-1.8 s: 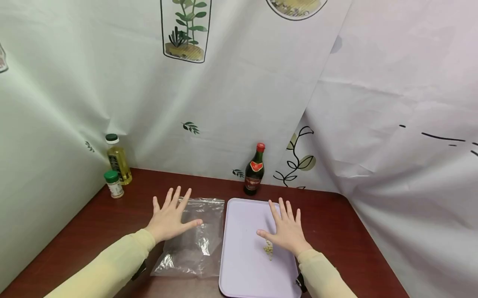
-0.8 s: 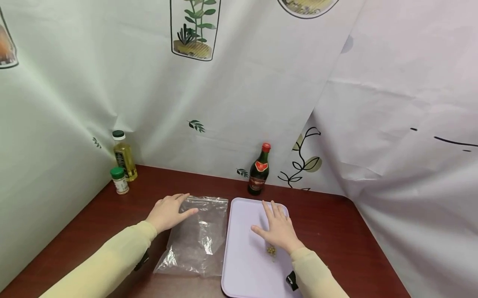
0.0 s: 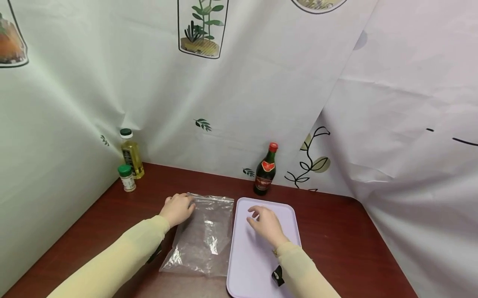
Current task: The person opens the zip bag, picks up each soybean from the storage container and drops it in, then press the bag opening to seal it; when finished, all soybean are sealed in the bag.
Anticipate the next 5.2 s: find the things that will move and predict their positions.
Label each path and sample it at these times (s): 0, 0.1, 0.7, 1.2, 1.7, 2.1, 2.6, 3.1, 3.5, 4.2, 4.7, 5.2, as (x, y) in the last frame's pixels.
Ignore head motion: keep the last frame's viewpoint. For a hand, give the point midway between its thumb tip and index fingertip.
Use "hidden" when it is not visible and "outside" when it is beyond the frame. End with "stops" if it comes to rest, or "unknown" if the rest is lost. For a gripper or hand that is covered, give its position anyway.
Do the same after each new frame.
clear plastic zip bag: (203, 235) (203, 235) (203, 235) (203, 234) (204, 233) (203, 234) (199, 240) (198, 241) (195, 242) (191, 247) stops
left hand: (190, 204) (190, 205) (187, 203) (186, 201) (185, 199) (184, 199) (185, 198) (185, 199) (184, 199) (190, 200) (196, 199) (199, 199)
right hand: (245, 217) (243, 218) (234, 216) (232, 213) (231, 207) (227, 202) (225, 209) (227, 208) (228, 209) (220, 216) (215, 221) (216, 222)

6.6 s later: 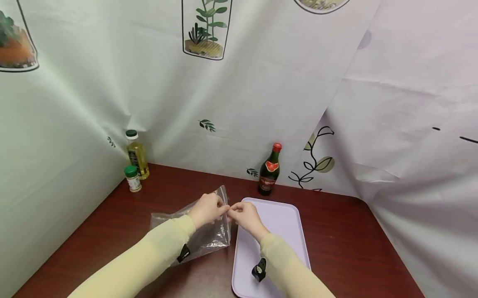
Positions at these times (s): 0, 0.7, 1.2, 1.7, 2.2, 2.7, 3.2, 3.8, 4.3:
clear plastic zip bag: (196, 228) (196, 221) (197, 221) (200, 221) (204, 224) (206, 228) (204, 230) (206, 231) (209, 233)
left hand: (222, 213) (224, 212) (225, 215) (226, 218) (225, 217) (217, 220) (218, 223) (216, 220) (214, 218)
right hand: (223, 216) (226, 221) (231, 222) (237, 223) (242, 223) (240, 223) (238, 225) (242, 226) (245, 232)

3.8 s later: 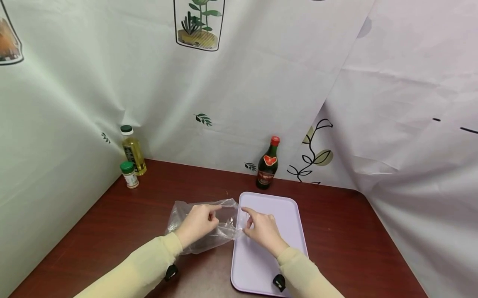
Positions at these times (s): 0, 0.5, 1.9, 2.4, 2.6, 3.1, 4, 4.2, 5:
clear plastic zip bag: (204, 227) (207, 229) (213, 230) (212, 231) (212, 231) (211, 232) (214, 234) stops
left hand: (213, 215) (212, 214) (220, 221) (221, 222) (222, 221) (221, 223) (225, 225) stops
right hand: (240, 221) (243, 227) (257, 224) (274, 233) (279, 234) stops

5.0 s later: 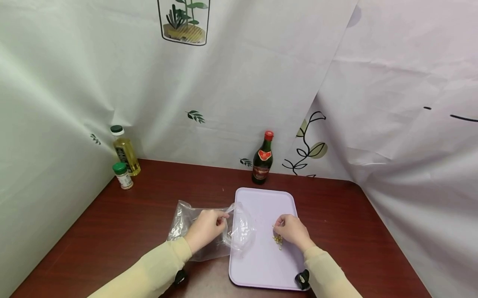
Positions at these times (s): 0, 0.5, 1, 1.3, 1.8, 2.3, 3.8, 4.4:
soybean: (274, 229) (265, 230) (256, 231) (254, 232) hidden hidden (200, 254) (199, 255)
right hand: (275, 232) (265, 234) (254, 234) (252, 235) (253, 232) (260, 231) (274, 231) (272, 231)

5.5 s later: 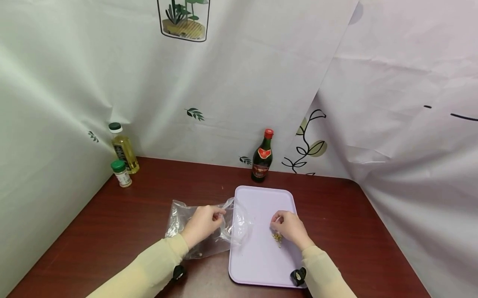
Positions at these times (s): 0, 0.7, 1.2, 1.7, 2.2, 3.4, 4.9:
soybean: (271, 224) (257, 226) (254, 227) (254, 228) hidden (208, 256) (207, 255)
right hand: (270, 227) (255, 229) (251, 231) (252, 231) (261, 229) (276, 230) (276, 229)

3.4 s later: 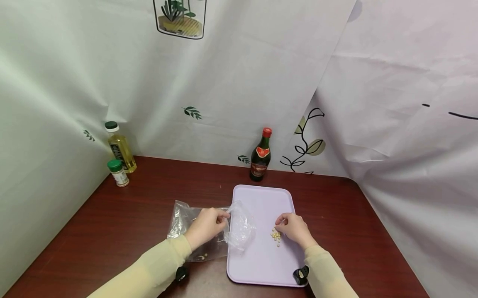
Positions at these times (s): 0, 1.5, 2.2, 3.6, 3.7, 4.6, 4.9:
soybean: (276, 229) (275, 227) (264, 229) (255, 231) (256, 231) hidden hidden
right hand: (275, 230) (274, 229) (262, 231) (253, 234) (253, 233) (272, 231) (275, 232)

